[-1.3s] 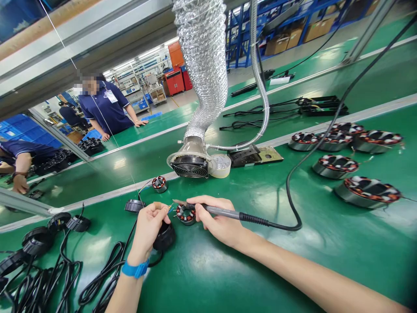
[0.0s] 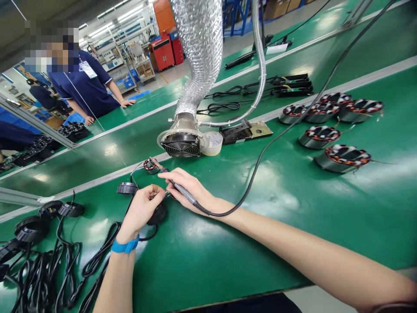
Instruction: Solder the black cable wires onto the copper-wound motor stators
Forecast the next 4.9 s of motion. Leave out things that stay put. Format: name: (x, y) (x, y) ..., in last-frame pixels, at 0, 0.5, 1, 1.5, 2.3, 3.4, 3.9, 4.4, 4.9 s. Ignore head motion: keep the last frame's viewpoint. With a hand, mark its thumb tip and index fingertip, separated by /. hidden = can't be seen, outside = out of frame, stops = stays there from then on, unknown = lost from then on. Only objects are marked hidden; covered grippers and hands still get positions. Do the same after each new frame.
grey soldering iron: (182, 191) (179, 197) (173, 200) (209, 186) (208, 186) (205, 189) (181, 191) (180, 194) (178, 201)
right hand: (171, 187)/(158, 177) (174, 192)/(157, 184) (171, 197)/(154, 196) (182, 182)/(178, 185) (184, 184)/(181, 190) (181, 179)/(174, 174) (172, 188)/(159, 175) (176, 194)/(158, 182) (176, 198)/(158, 190)

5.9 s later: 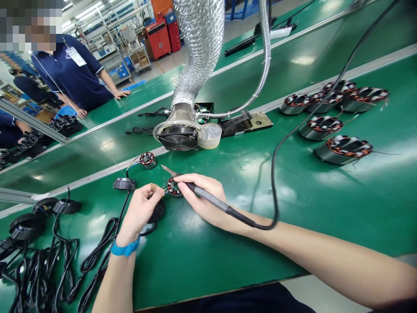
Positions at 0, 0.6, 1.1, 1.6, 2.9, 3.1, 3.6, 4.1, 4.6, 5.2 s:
grey soldering iron: (205, 196) (214, 201) (217, 189) (203, 196) (184, 188) (185, 188) (186, 189) stops
black cable with round cap: (157, 210) (158, 211) (157, 211) (157, 211) (147, 214) (150, 212) (152, 211) (150, 212) (151, 209) (147, 208)
left hand: (167, 188)/(163, 196) (166, 188)/(163, 195) (166, 188)/(162, 195) (167, 188)/(163, 195) (164, 194)/(158, 199) (165, 189)/(162, 197) (164, 188)/(162, 193) (161, 185)/(160, 192) (162, 185)/(161, 188) (153, 180)/(154, 185)
right hand: (183, 185)/(176, 184) (186, 192)/(181, 199) (191, 182)/(184, 189) (184, 182)/(178, 181) (174, 197)/(166, 176) stops

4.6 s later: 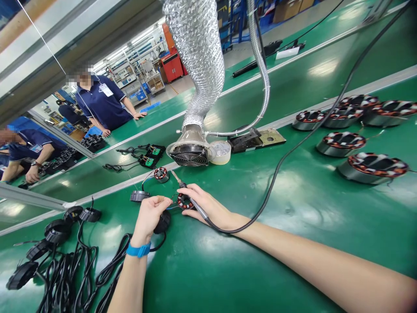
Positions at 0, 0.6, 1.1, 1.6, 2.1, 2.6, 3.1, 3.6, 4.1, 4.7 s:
copper-wound motor stator: (185, 202) (182, 202) (175, 203) (167, 186) (149, 156) (146, 151) (117, 167) stops
copper-wound motor stator: (161, 175) (161, 175) (161, 175) (158, 173) (138, 154) (138, 149) (110, 165) stops
black cable with round cap: (163, 222) (158, 222) (147, 218) (133, 193) (125, 178) (130, 174) (134, 170) (98, 171) (74, 203) (74, 203)
black cable with small cap: (139, 197) (139, 197) (139, 197) (139, 197) (136, 188) (133, 179) (129, 170) (116, 169) (99, 174) (99, 174)
left hand: (174, 199)/(173, 202) (166, 194)/(167, 199) (141, 193)/(149, 192) (173, 195)/(168, 175) (157, 162)/(153, 153) (149, 154)/(146, 153) (139, 214)/(132, 205) (86, 169)/(78, 162) (85, 201)/(81, 199) (88, 233)/(82, 232)
right hand: (184, 213)/(177, 192) (183, 212)/(177, 192) (191, 199)/(186, 186) (192, 197)/(186, 186) (193, 197)/(185, 186) (193, 197)/(186, 185) (192, 199)/(182, 188) (192, 198)/(182, 188) (190, 199)/(180, 188) (189, 202)/(180, 193)

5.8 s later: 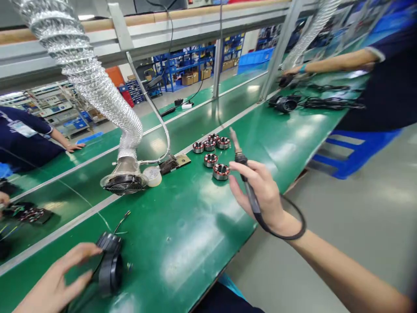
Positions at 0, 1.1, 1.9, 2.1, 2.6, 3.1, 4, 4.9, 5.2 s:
grey soldering iron: (248, 185) (213, 196) (173, 221) (168, 222) (169, 238) (157, 229) (160, 222) stops
copper-wound motor stator: (221, 171) (204, 190) (155, 228) (156, 228) (154, 240) (152, 237) (154, 224) stops
thin solder wire: (81, 197) (1, 197) (61, 222) (61, 222) (48, 258) (62, 211) (77, 191) (76, 190) (85, 178)
left hand: (91, 261)/(100, 250) (63, 227)/(70, 217) (139, 280)/(144, 264) (132, 277)/(140, 259) (126, 284)/(130, 278) (146, 255)/(146, 262) (146, 227)/(150, 238) (150, 229)/(155, 238) (139, 226)/(139, 232)
right hand: (237, 177)/(233, 163) (203, 191)/(198, 179) (168, 223)/(156, 210) (169, 227)/(150, 214) (160, 253)/(149, 226) (155, 250)/(136, 227) (153, 236)/(144, 214) (155, 233)/(146, 217) (157, 235)/(147, 215)

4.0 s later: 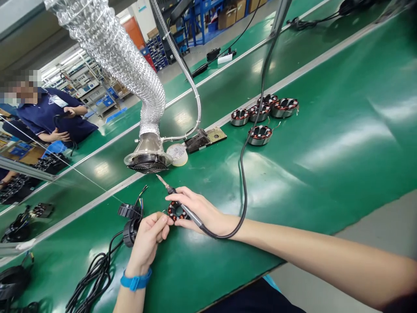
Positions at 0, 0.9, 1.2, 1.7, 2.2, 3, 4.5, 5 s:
grey soldering iron: (185, 209) (186, 209) (188, 209) (188, 211) (188, 210) (173, 214) (176, 214) (170, 225)
black cable with round cap: (132, 232) (132, 232) (132, 232) (132, 232) (132, 232) (142, 261) (155, 259) (158, 257)
copper-wound motor stator: (178, 210) (178, 210) (177, 210) (176, 212) (175, 212) (163, 215) (156, 214) (156, 214)
thin solder wire: (88, 178) (88, 177) (98, 162) (101, 155) (59, 169) (62, 157) (79, 184) (79, 184)
left hand: (169, 213)/(173, 223) (173, 216)/(179, 223) (162, 211)/(162, 215) (157, 208)/(159, 204) (98, 242)/(120, 246) (144, 221)/(151, 228) (155, 218)/(155, 222) (165, 227)/(163, 235)
right hand: (177, 222)/(166, 200) (178, 220)/(168, 202) (181, 222)/(169, 200) (179, 222)/(169, 201) (179, 222)/(169, 202) (162, 226)/(151, 203) (161, 220)/(156, 206) (158, 226)/(146, 213)

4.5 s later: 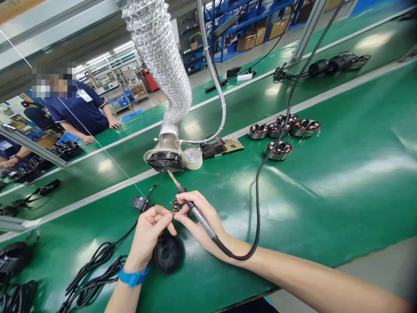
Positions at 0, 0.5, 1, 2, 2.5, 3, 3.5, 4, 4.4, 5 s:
grey soldering iron: (195, 211) (190, 220) (190, 215) (212, 206) (210, 208) (212, 206) (210, 218) (215, 212) (213, 212) (183, 210)
black cable with round cap: (169, 252) (173, 251) (177, 249) (167, 241) (167, 241) (168, 241) (167, 240) (167, 241) (167, 241) (168, 249)
left hand: (172, 212)/(170, 217) (183, 222)/(176, 231) (179, 216)/(174, 226) (170, 203)/(165, 209) (170, 202)/(165, 209) (170, 202)/(165, 210) (170, 203)/(164, 209) (170, 203)/(164, 209) (171, 203)/(164, 210) (172, 208)/(169, 215)
right hand: (178, 215)/(176, 200) (176, 219)/(168, 204) (176, 215)/(171, 200) (189, 202)/(184, 207) (189, 203)/(184, 209) (191, 202)/(184, 207) (188, 211)/(182, 216) (192, 204)/(186, 210) (191, 204)/(185, 210) (175, 207)/(161, 197)

